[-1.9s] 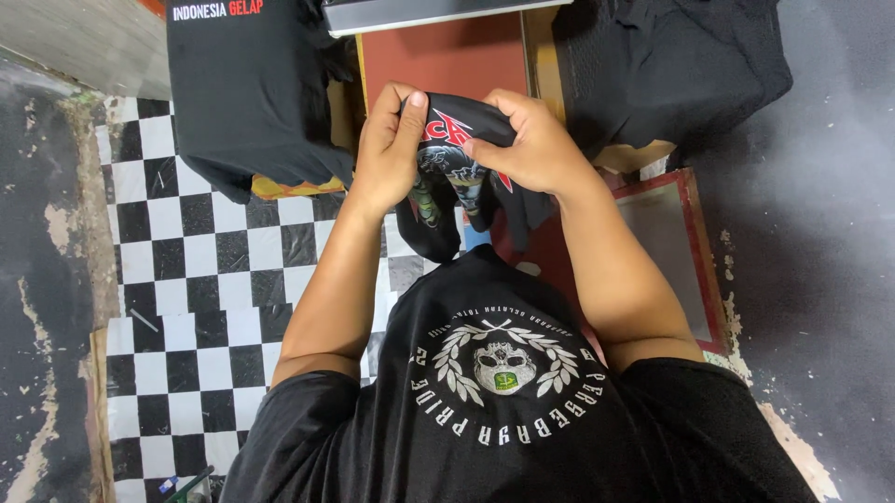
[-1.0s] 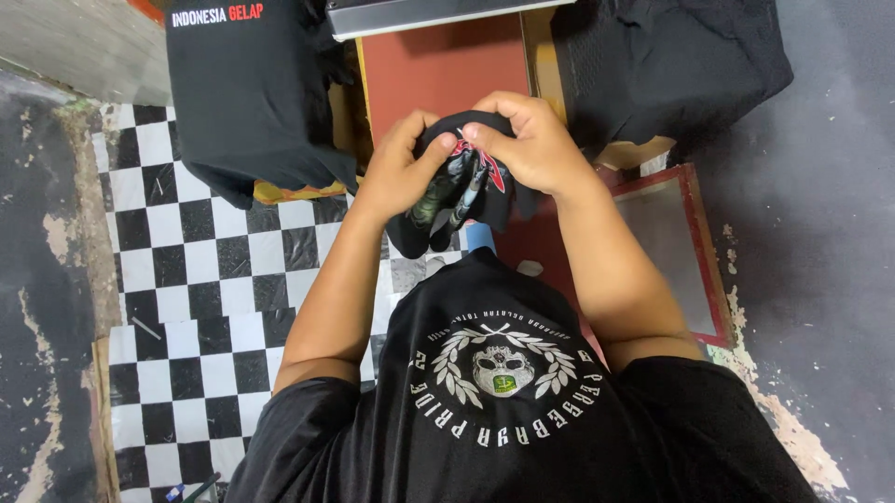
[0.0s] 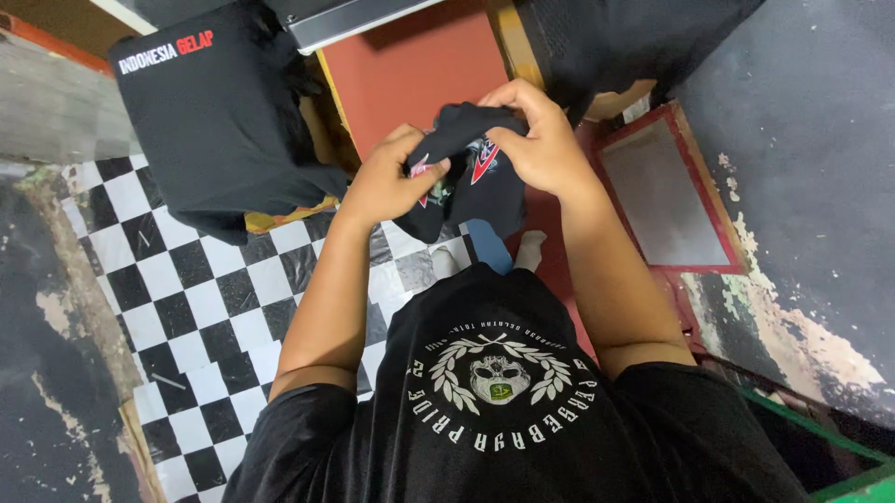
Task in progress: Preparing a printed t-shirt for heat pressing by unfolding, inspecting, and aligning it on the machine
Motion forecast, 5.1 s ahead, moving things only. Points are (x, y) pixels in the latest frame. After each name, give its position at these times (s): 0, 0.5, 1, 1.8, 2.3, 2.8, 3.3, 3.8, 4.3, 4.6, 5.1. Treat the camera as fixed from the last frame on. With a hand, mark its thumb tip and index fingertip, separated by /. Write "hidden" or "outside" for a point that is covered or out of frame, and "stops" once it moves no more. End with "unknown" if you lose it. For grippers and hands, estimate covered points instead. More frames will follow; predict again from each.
black Metallica printed t-shirt: (464, 168) (472, 173) (501, 159) (498, 162) (496, 130) (463, 118) (436, 129) (411, 132) (406, 126) (430, 137) (448, 137)
left hand: (443, 166)/(436, 164) (449, 175)/(444, 147) (470, 152)/(461, 145) (480, 194)/(459, 174) (443, 135)/(424, 120) (433, 136)/(408, 111) (385, 88)/(411, 94) (358, 72)/(401, 67) (341, 46)/(329, 61) (369, 94)/(297, 69) (410, 96)/(416, 105)
right hand: (498, 129)/(487, 113) (522, 104)/(492, 123) (515, 133)/(519, 115) (515, 120)/(518, 114) (526, 76)/(527, 42) (503, 67)/(527, 27) (497, 61)/(512, 32) (463, 123)/(464, 123) (461, 104)/(463, 107) (462, 90)/(460, 89) (453, 113)/(460, 101)

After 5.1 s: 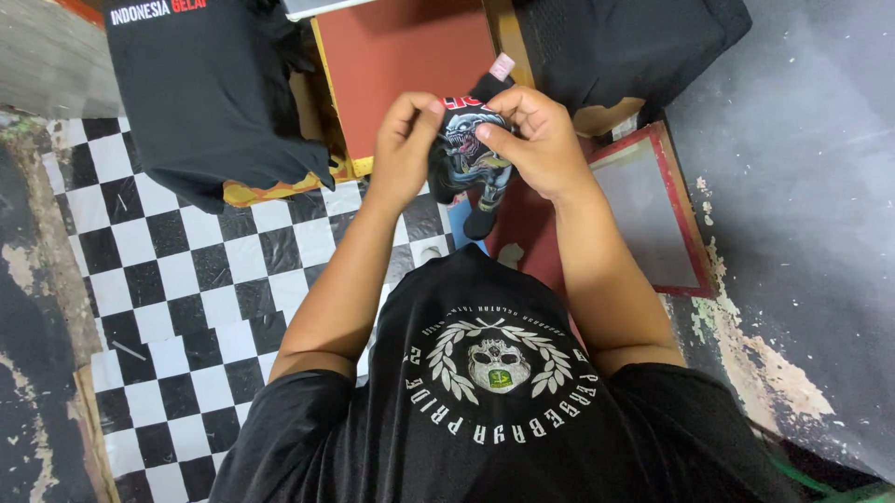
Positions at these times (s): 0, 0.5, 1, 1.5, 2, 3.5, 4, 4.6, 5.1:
black Metallica printed t-shirt: (468, 151) (459, 156) (459, 159) (454, 151) (452, 159) (453, 155) (445, 155) (442, 148) (440, 145)
left hand: (436, 106)/(440, 115) (440, 102)/(440, 119) (438, 117)/(431, 139) (432, 119)/(427, 129) (425, 101)/(424, 115) (408, 107)/(413, 116) (395, 87)/(395, 109) (397, 90)/(383, 102) (419, 105)/(416, 110)
right hand: (477, 129)/(485, 117) (487, 114)/(491, 116) (476, 108)/(480, 111) (482, 105)/(490, 120) (476, 107)/(486, 116) (501, 93)/(504, 99) (482, 104)/(493, 113) (475, 116)/(481, 106) (473, 122)/(491, 96)

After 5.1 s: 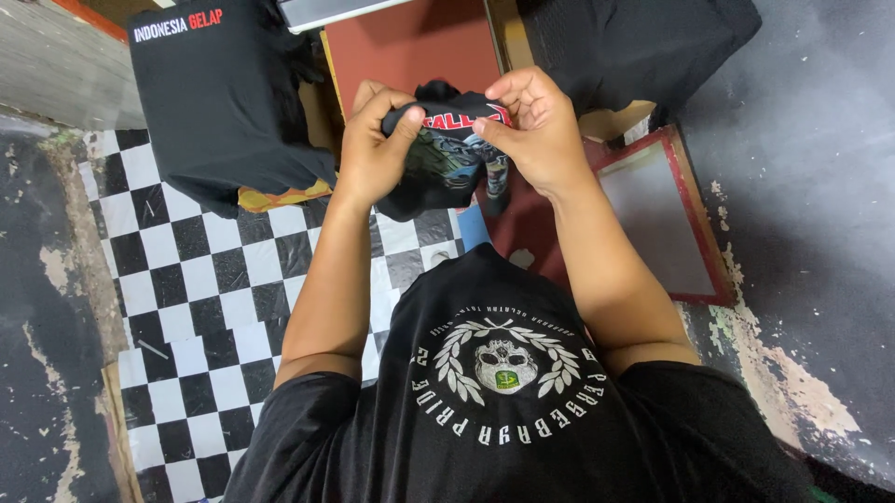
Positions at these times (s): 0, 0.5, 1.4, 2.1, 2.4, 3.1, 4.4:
black Metallica printed t-shirt: (442, 148) (434, 155) (434, 151) (470, 139) (473, 138) (446, 138) (452, 129)
left hand: (421, 110)/(419, 115) (389, 86)/(396, 103) (393, 88)/(388, 104) (416, 120)/(423, 129) (416, 109)/(418, 126) (389, 109)/(385, 97) (385, 92)/(388, 101)
right hand: (475, 125)/(492, 99) (474, 116)/(488, 96) (472, 118)/(474, 122) (497, 103)/(502, 84) (508, 95)/(521, 86) (498, 104)/(497, 102) (511, 82)/(528, 73)

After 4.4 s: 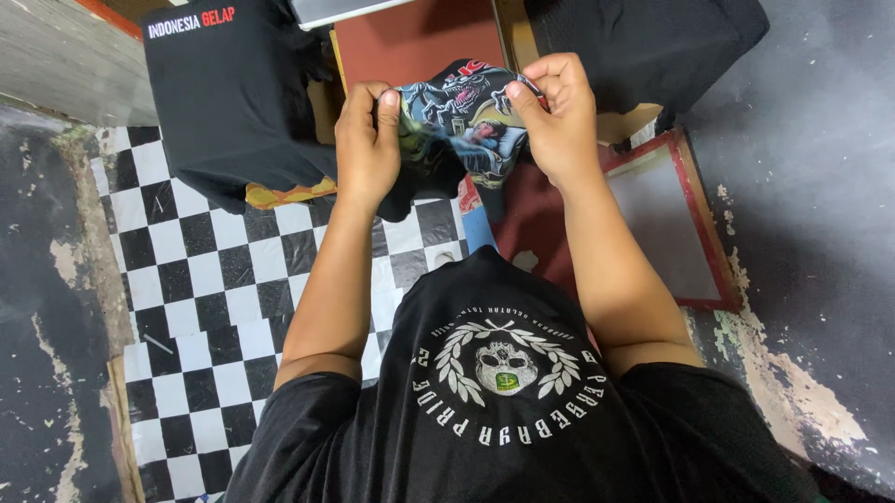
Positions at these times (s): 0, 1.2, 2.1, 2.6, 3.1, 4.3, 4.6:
black Metallica printed t-shirt: (454, 131) (462, 128) (451, 141) (459, 141) (459, 163) stops
left hand: (389, 94)/(392, 104) (389, 95)/(391, 100) (385, 86)/(387, 105) (394, 88)/(395, 115) (431, 114)/(428, 128) (428, 111)/(428, 121) (424, 108)/(423, 117)
right hand: (513, 86)/(530, 76) (513, 88)/(529, 57) (516, 85)/(515, 76) (522, 85)/(519, 79) (487, 94)/(488, 109) (492, 105)/(497, 114) (484, 110)/(492, 112)

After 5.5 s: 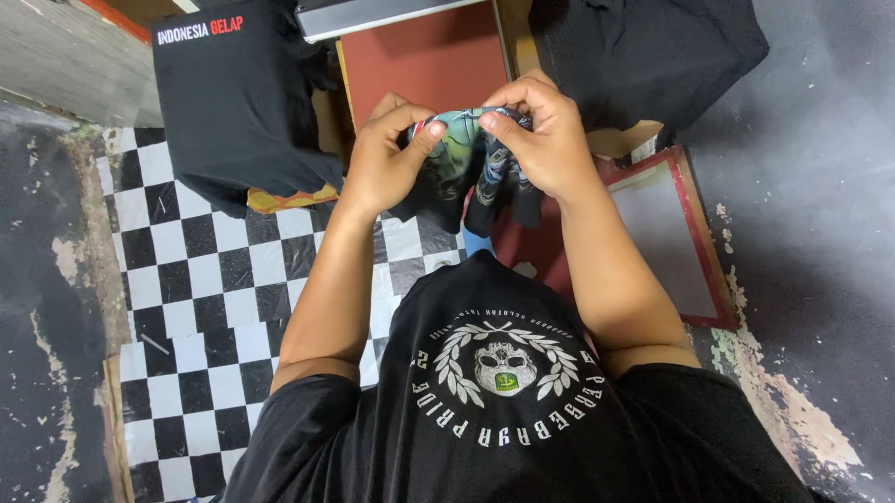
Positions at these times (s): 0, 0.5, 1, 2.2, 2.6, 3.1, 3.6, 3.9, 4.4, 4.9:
left hand: (441, 126)/(443, 127) (414, 109)/(417, 106) (427, 125)/(431, 121) (446, 139)/(438, 134) (443, 140)/(437, 134) (449, 148)/(430, 147) (436, 133)/(438, 122) (444, 142)/(432, 127) (433, 125)/(437, 114) (442, 134)/(433, 137)
right hand: (483, 115)/(488, 111) (486, 122)/(492, 120) (476, 136)/(476, 121) (483, 124)/(484, 123) (479, 132)/(479, 126) (495, 114)/(498, 112) (487, 147)/(491, 114) (503, 132)/(501, 126) (494, 116)/(502, 117) (506, 101)/(510, 102)

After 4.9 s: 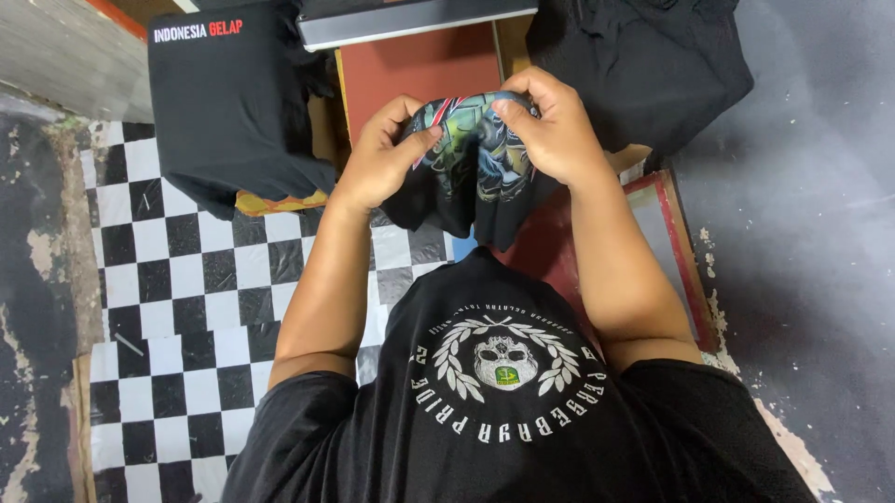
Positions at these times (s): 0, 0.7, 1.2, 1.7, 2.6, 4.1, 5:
left hand: (436, 129)/(428, 131) (425, 105)/(433, 118) (425, 114)/(422, 122) (423, 110)/(426, 117) (435, 122)/(435, 130) (424, 102)/(424, 112) (416, 96)/(417, 116)
right hand: (499, 102)/(502, 103) (480, 120)/(479, 118) (484, 106)/(491, 112) (485, 102)/(488, 110) (468, 121)/(469, 117) (502, 96)/(504, 97) (493, 129)/(505, 128)

